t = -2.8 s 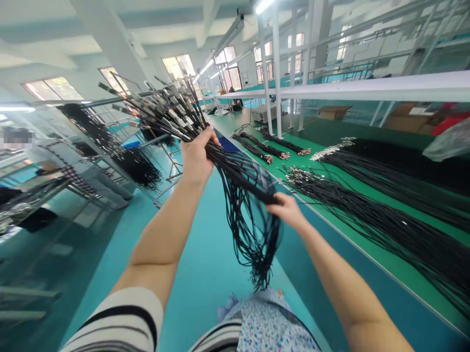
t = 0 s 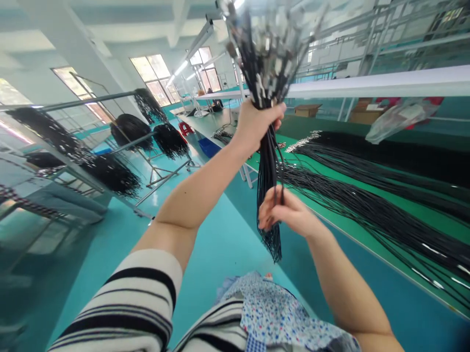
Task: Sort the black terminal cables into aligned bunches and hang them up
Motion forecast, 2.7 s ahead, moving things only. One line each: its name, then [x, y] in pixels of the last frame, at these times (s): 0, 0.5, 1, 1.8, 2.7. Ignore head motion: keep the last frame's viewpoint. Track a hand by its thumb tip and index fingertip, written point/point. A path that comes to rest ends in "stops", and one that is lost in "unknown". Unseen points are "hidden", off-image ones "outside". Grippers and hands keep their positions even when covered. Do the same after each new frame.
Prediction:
large bunch of black terminal cables: [268, 166] [235, 154] [254, 142] [272, 193] [366, 257]
left hand: [286, 104]/[278, 109] [216, 51]/[213, 55] [264, 82]/[260, 89] [296, 125]/[294, 131] [436, 266]/[422, 240]

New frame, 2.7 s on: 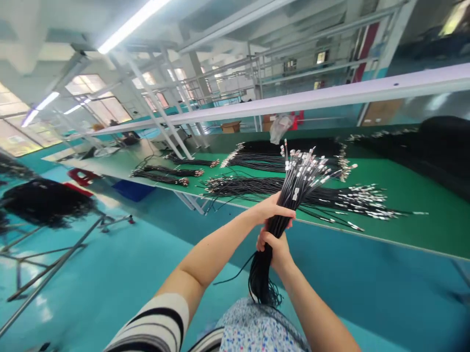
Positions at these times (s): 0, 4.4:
large bunch of black terminal cables: [273, 230] [409, 179]
left hand: [297, 215]/[294, 201] [376, 152]/[385, 154]
right hand: [261, 234]/[265, 232] [468, 217]/[465, 221]

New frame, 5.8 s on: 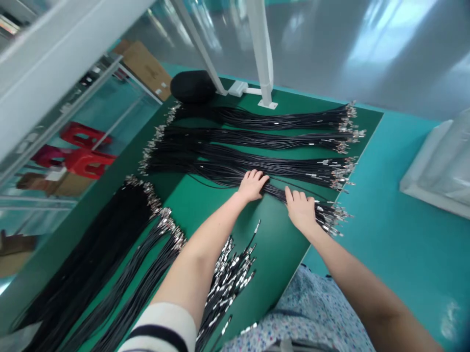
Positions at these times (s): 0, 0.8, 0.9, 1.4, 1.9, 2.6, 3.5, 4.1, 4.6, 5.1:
large bunch of black terminal cables: [246, 182] [192, 236] stops
left hand: [263, 197]/[267, 179] outside outside outside/[173, 351] outside outside outside outside outside outside
right hand: [289, 203]/[287, 188] [222, 334]/[218, 314] [217, 350]/[212, 328] outside/[227, 347] outside outside outside outside outside outside

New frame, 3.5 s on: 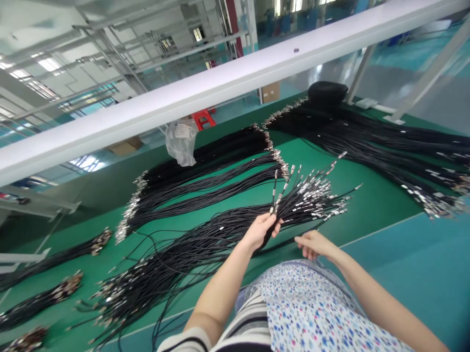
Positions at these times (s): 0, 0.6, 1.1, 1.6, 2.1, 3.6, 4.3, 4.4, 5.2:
small bunch of black terminal cables: [263, 235] [278, 248] [274, 237] [271, 241] [273, 242] [246, 216] [246, 228] [250, 236] [278, 252]
left hand: [276, 216]/[282, 222] [279, 231]/[288, 238] [285, 224]/[284, 228] [286, 229]/[291, 239] [287, 235]/[293, 241] [263, 215]/[255, 223] [260, 223]/[254, 235] [264, 231]/[259, 243] [288, 253]/[290, 253]
right hand: [294, 233]/[296, 240] [279, 213]/[275, 209] [304, 211]/[302, 213] [283, 226]/[281, 229] [311, 204]/[308, 206] [282, 248]/[277, 254] [281, 199]/[274, 201] [285, 202]/[279, 204] [283, 226]/[274, 229]

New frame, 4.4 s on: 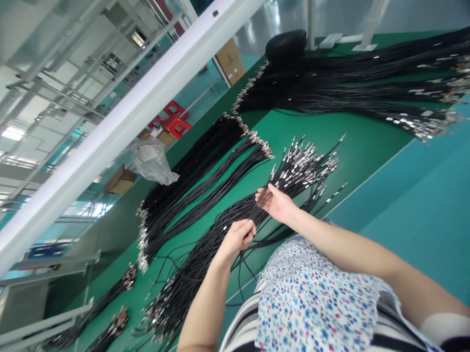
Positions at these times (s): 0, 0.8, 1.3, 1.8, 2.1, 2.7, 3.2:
small bunch of black terminal cables: [244, 230] [274, 235] [276, 211] [270, 204] [266, 200] [259, 201] [268, 200]
left hand: [252, 221]/[253, 233] [280, 234]/[284, 232] [284, 191]/[282, 199] [273, 184]/[274, 191] [269, 181]/[274, 183] [267, 183]/[266, 189] [272, 185]/[273, 190]
right hand: [269, 184]/[262, 189] [270, 210]/[263, 215] [313, 197]/[317, 207] [301, 194]/[306, 199] [294, 200]/[302, 205] [279, 198]/[285, 202] [273, 186]/[282, 193]

